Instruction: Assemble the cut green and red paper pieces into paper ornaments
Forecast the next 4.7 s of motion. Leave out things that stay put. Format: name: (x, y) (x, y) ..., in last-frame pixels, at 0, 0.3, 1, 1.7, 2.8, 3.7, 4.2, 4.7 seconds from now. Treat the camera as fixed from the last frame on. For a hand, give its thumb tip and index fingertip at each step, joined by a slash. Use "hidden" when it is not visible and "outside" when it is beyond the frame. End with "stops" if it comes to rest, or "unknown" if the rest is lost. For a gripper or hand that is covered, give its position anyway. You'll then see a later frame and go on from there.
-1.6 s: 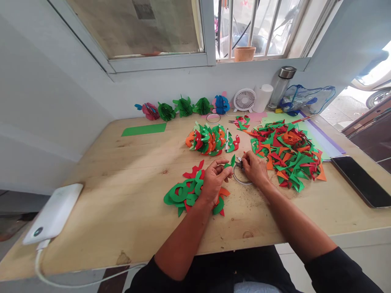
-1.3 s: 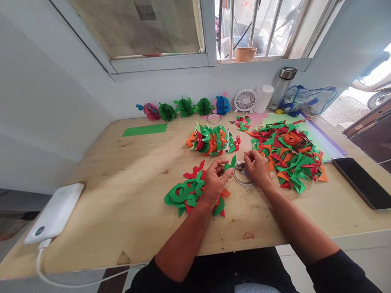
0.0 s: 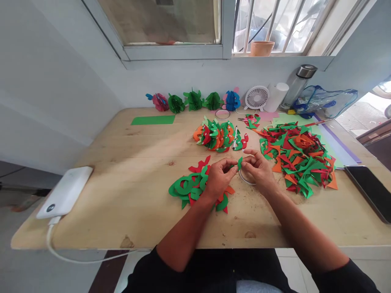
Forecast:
green paper cutout: (239, 164) (237, 164) (232, 166) (233, 165) (233, 166) (234, 168) stops
right hand: (242, 163)/(245, 153) (241, 163)/(244, 154) (243, 161)/(243, 156) (237, 165)/(236, 162) (238, 165)/(236, 163) (241, 168)/(241, 169) stops

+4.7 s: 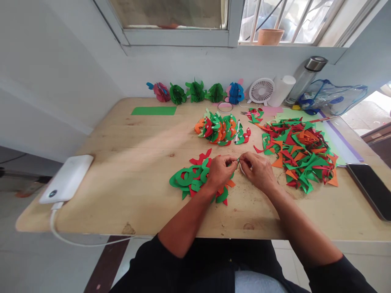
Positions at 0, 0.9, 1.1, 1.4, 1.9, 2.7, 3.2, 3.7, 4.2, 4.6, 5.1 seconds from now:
green paper cutout: (236, 164) (238, 166) (241, 163) (241, 163) (237, 157) (236, 157) (237, 157) (242, 162) (240, 160) (236, 155) (242, 158)
left hand: (239, 163)/(240, 164) (242, 162)/(243, 163) (243, 162)/(243, 166) (241, 162)/(243, 165) (236, 157)/(235, 160) (236, 156)/(235, 158) (235, 157)/(236, 156) (243, 161)/(245, 161) (241, 160)/(241, 159) (236, 156)/(235, 153) (243, 160)/(241, 156)
right hand: (242, 162)/(241, 164) (242, 158)/(244, 161) (246, 154)/(247, 159) (245, 156)/(247, 161) (258, 147)/(257, 151) (250, 157)/(248, 157) (251, 157)/(251, 159) (250, 157)/(251, 159) (254, 152)/(254, 155) (246, 155)/(247, 158) (244, 156)/(246, 159)

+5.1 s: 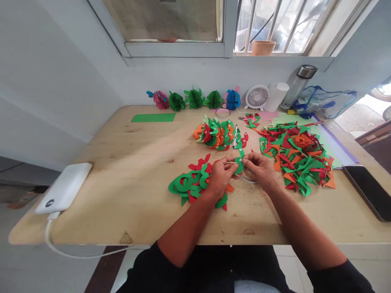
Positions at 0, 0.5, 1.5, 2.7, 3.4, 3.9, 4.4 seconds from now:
green paper cutout: (239, 162) (238, 159) (238, 158) (236, 159) (239, 158) (238, 155) (234, 155)
left hand: (241, 164)/(239, 160) (238, 166)/(238, 166) (238, 167)/(238, 168) (237, 166)/(237, 170) (240, 165)/(239, 169) (235, 162)/(235, 166) (232, 159)/(233, 162)
right hand: (241, 160)/(244, 163) (240, 163)/(242, 164) (242, 165)/(241, 167) (241, 165)/(240, 167) (240, 162)/(245, 167) (248, 156)/(247, 161) (247, 159)/(245, 157)

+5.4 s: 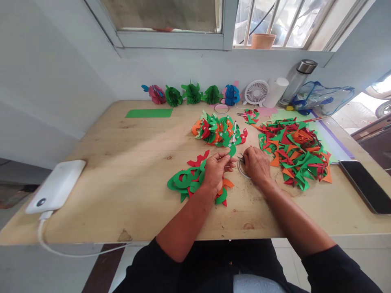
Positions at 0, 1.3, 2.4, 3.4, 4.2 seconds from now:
left hand: (232, 155)/(230, 155) (233, 156)/(232, 153) (236, 162)/(236, 159) stops
right hand: (246, 154)/(245, 157) (240, 158)/(240, 160) (238, 160)/(237, 162) stops

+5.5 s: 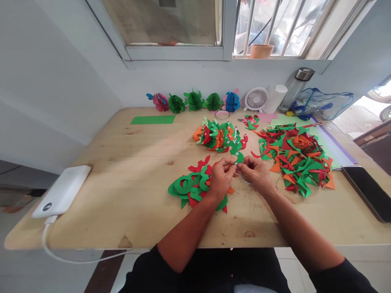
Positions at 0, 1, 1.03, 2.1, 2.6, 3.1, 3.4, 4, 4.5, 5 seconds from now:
green paper cutout: (237, 153) (237, 156) (237, 156) (234, 158) (237, 162) (260, 148) (259, 148) (239, 160) (231, 157) (236, 164)
left hand: (238, 166)/(236, 164) (236, 162)/(237, 167) (235, 162)/(237, 166) (231, 159)/(231, 163) (235, 164)/(235, 169) (240, 168)/(240, 171) (242, 173)/(243, 177) (234, 162)/(232, 158) (232, 162)/(228, 160) (235, 164)/(232, 161)
right hand: (238, 165)/(242, 168) (242, 160)/(244, 167) (242, 160)/(244, 167) (241, 161)/(243, 170) (242, 163)/(242, 169) (260, 151)/(258, 157) (257, 151)/(256, 158) (242, 161)/(245, 168) (235, 168)/(238, 174) (240, 165)/(239, 169)

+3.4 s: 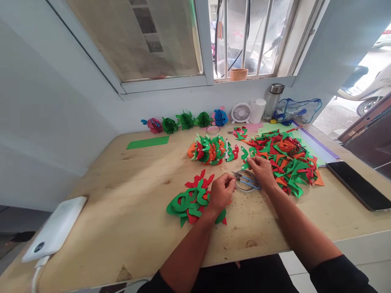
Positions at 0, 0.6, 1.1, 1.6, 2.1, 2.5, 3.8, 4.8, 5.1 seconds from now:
green paper cutout: (247, 155) (231, 169) (223, 168) (228, 174) (231, 175) (225, 176) (242, 189) (227, 180) (229, 180)
thin white tape roll: (244, 181) (244, 181) (244, 181) (244, 181) (244, 181) (244, 181) (244, 181) (236, 174) (235, 175)
small blue-handled snips: (247, 181) (247, 181) (247, 181) (247, 181) (247, 181) (247, 181) (258, 166) (254, 159) (253, 162)
left hand: (235, 181)/(237, 184) (226, 172)/(224, 169) (224, 172)/(221, 171) (227, 173)/(224, 171) (231, 174)/(228, 169) (229, 174)/(225, 172) (243, 192)/(243, 192) (238, 181)/(239, 171) (238, 182)/(238, 171)
right hand: (246, 159)/(247, 165) (233, 170)/(237, 176) (228, 177)/(232, 183) (231, 173)/(232, 178) (235, 171)/(235, 176) (241, 164)/(240, 169) (252, 156)/(254, 158) (246, 163)/(247, 164) (245, 165)/(246, 165)

